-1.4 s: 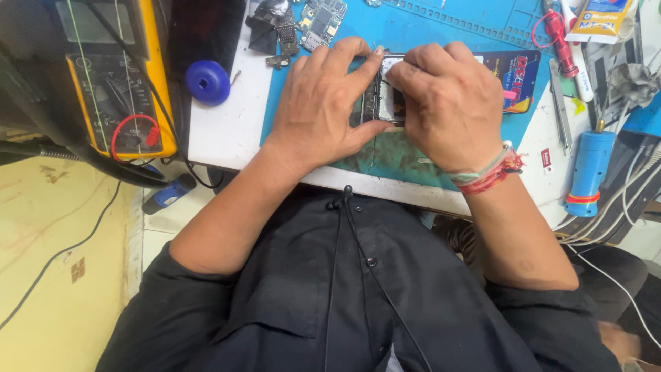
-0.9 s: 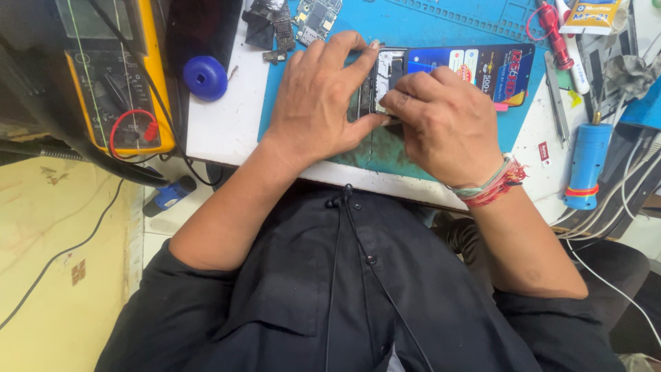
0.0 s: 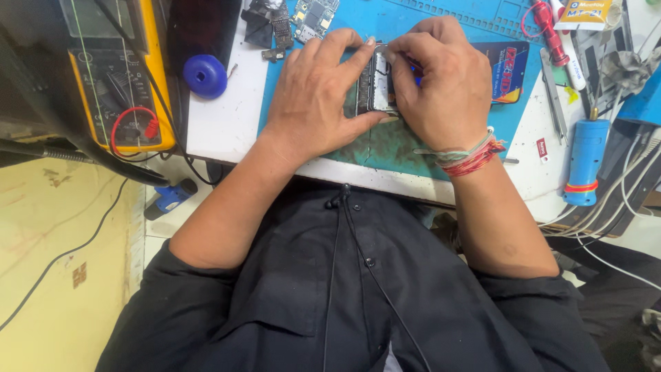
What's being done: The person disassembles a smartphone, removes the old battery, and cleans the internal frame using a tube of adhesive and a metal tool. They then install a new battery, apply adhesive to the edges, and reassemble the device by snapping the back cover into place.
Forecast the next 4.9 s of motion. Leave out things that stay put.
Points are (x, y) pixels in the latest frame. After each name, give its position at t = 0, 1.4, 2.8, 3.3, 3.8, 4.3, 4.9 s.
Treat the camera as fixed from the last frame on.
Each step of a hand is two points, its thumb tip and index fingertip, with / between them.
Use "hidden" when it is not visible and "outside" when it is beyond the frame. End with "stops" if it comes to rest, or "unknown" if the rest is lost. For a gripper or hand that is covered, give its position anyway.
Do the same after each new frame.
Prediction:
pink utility knife: hidden hidden (497, 107) (496, 102) (494, 97) (495, 94) (496, 88)
right hand: (396, 57)/(396, 53) (396, 80)/(391, 78) (391, 113)/(386, 107) (396, 74)/(392, 71) (396, 72)/(392, 72) (396, 70)/(392, 69) (396, 66)/(392, 65)

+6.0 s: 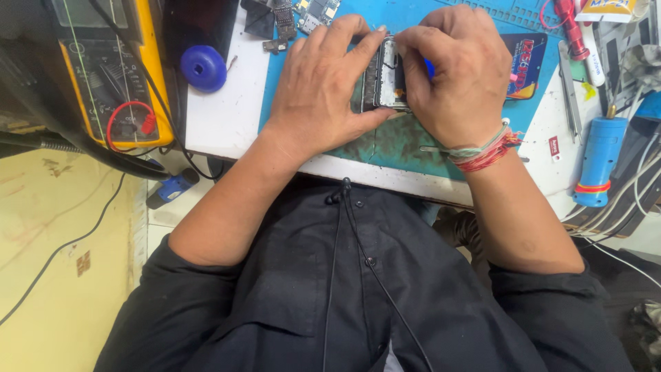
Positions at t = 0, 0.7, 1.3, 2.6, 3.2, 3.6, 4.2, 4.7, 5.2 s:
smartphone frame with white interior: (391, 75) (390, 75) (390, 75) (392, 48) (402, 62) (444, 71) stops
pink utility knife: (512, 77) (507, 88) (507, 70) (472, 113) (415, 101) (544, 165) (614, 171) (612, 170) (603, 158)
left hand: (387, 116)/(381, 29) (388, 115)/(381, 31) (387, 114)/(383, 31) (375, 93)/(370, 22) (389, 106)/(382, 27) (393, 113)/(390, 44) (378, 107)/(375, 104) (357, 81)/(348, 86) (367, 106)/(366, 72)
right hand: (412, 52)/(406, 47) (411, 52)/(404, 46) (413, 73)/(397, 72) (380, 63)/(387, 20) (400, 85)/(412, 78) (526, 133)/(540, 139) (585, 145)/(630, 133) (585, 137)/(624, 134) (572, 134)/(604, 126)

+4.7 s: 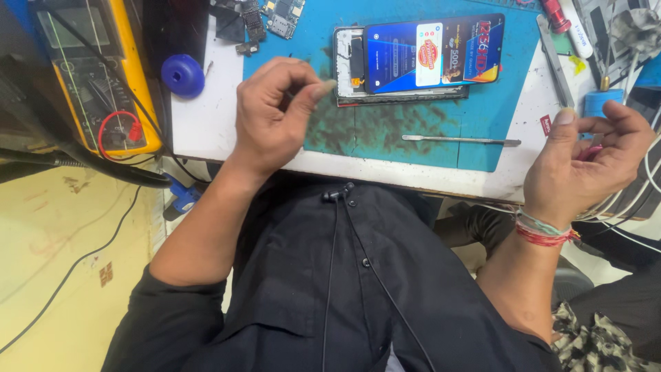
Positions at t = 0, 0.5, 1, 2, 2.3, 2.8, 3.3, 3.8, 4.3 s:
yellow and blue adhesive tube: outside outside outside outside outside outside outside (362, 150) (426, 78)
smartphone frame with white interior: (401, 63) (401, 63) (399, 59) (404, 15) (404, 15) (383, 49) (406, 66) stops
pink utility knife: (591, 152) (581, 141) (588, 140) (596, 76) (575, 77) (560, 94) (542, 114) stops
left hand: (320, 84)/(313, 89) (335, 107)/(329, 74) (333, 89)/(327, 92) (281, 56)/(287, 45) (322, 74)/(296, 49) (345, 103)/outside (339, 98)/(313, 23) (302, 114)/(333, 95) (337, 111)/(310, 89)
right hand: (564, 121)/(602, 114) (550, 118)/(582, 108) (555, 117)/(585, 106) (583, 72)/(601, 49) (562, 68)/(580, 45) outside (588, 31)/(578, 40) (379, 154)/(361, 148) (429, 90)/(445, 68)

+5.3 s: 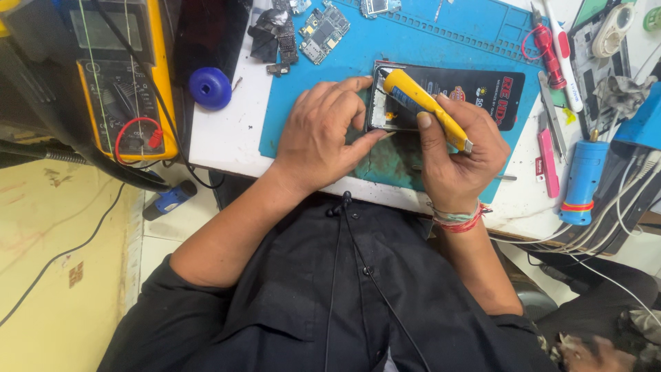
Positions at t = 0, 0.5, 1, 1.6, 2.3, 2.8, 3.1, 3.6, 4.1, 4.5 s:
yellow and blue adhesive tube: (426, 106) (422, 111) (425, 124) (432, 140) (475, 135) (514, 137) (541, 139) (576, 141) (586, 115) (580, 125)
smartphone frame with white interior: (423, 100) (422, 101) (422, 100) (427, 100) (436, 104) (439, 104) (440, 106) (445, 105) (466, 102) (466, 102)
left hand: (382, 138)/(350, 126) (383, 138)/(351, 127) (382, 137)/(350, 127) (374, 137)/(351, 127) (384, 137)/(359, 127) (384, 138)/(375, 128) (386, 137)/(376, 126) (388, 139)/(373, 132) (344, 61)/(354, 26) (436, 128)/(436, 37)
right hand: (426, 112)/(442, 99) (422, 117)/(438, 103) (423, 127)/(437, 114) (424, 142)/(436, 130) (460, 137)/(472, 117) (501, 138)/(515, 121) (525, 139)/(539, 124) (569, 143)/(582, 132) (608, 129)/(591, 97) (602, 141)/(583, 95)

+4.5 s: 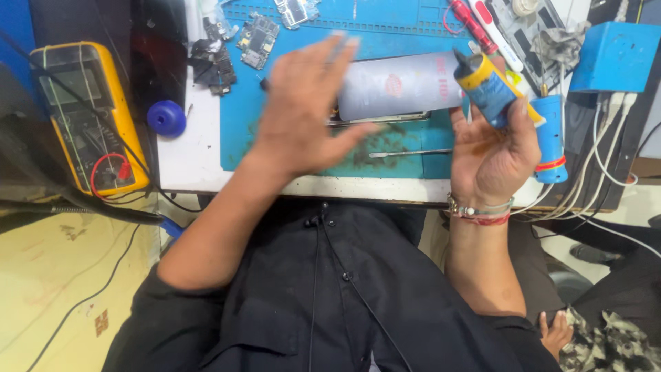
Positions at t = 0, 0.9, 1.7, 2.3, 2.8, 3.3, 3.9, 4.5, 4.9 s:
yellow and blue adhesive tube: (494, 93) (406, 107) (368, 100) (378, 104) (416, 103) (468, 93) (479, 105) (475, 104) (472, 103)
replacement phone screen with printed film: (399, 86) (289, 93) (299, 100) stops
smartphone frame with white interior: (380, 96) (370, 93) (359, 97) (359, 97) (360, 95) stops
left hand: (371, 123)/(343, 39) (332, 140)/(287, 53) (334, 147)/(288, 56) (334, 148)/(290, 59) stops
right hand: (527, 104)/(505, 64) (416, 110)/(418, 102) (370, 103)/(379, 91) (378, 107)/(391, 95) (417, 105)/(432, 97) (469, 91)/(481, 89) (480, 101)/(490, 101) (477, 100)/(484, 105) (473, 100)/(480, 104)

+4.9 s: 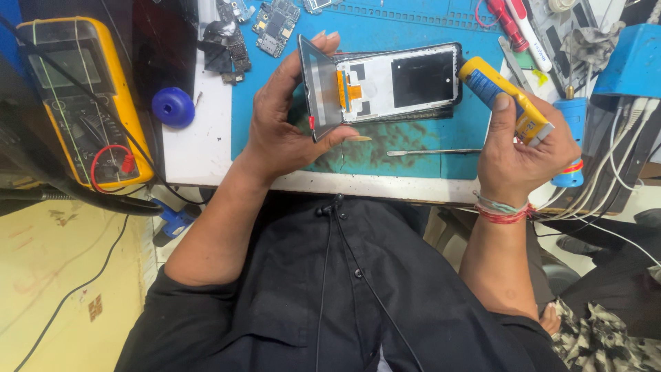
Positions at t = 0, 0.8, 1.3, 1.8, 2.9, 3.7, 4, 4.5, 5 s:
yellow and blue adhesive tube: (503, 98) (510, 139) (513, 136) (509, 142) (349, 136) (303, 129) (330, 135) (334, 144) (335, 148)
replacement phone screen with printed film: (320, 87) (321, 84) (321, 84) (322, 82) (414, 31) stops
smartphone frame with white interior: (399, 82) (400, 80) (400, 81) (402, 80) (406, 69) stops
small black tube cap: hidden hidden hidden hidden (278, 102) (341, 113) (417, 134) (412, 140) (410, 142)
left hand: (359, 139)/(321, 46) (360, 138)/(322, 42) (360, 138)/(322, 43) (362, 136)/(324, 41) (338, 152)/(343, 100) (307, 137)/(304, 94) (334, 142)/(350, 101) (336, 150)/(357, 109) (328, 155)/(354, 115)
right hand: (505, 95)/(511, 99) (512, 139)/(518, 138) (515, 135)/(520, 135) (512, 140)/(521, 140) (392, 147)/(363, 137) (357, 128)/(350, 108) (419, 145)/(419, 126) (411, 149)/(414, 132) (409, 150)/(410, 139)

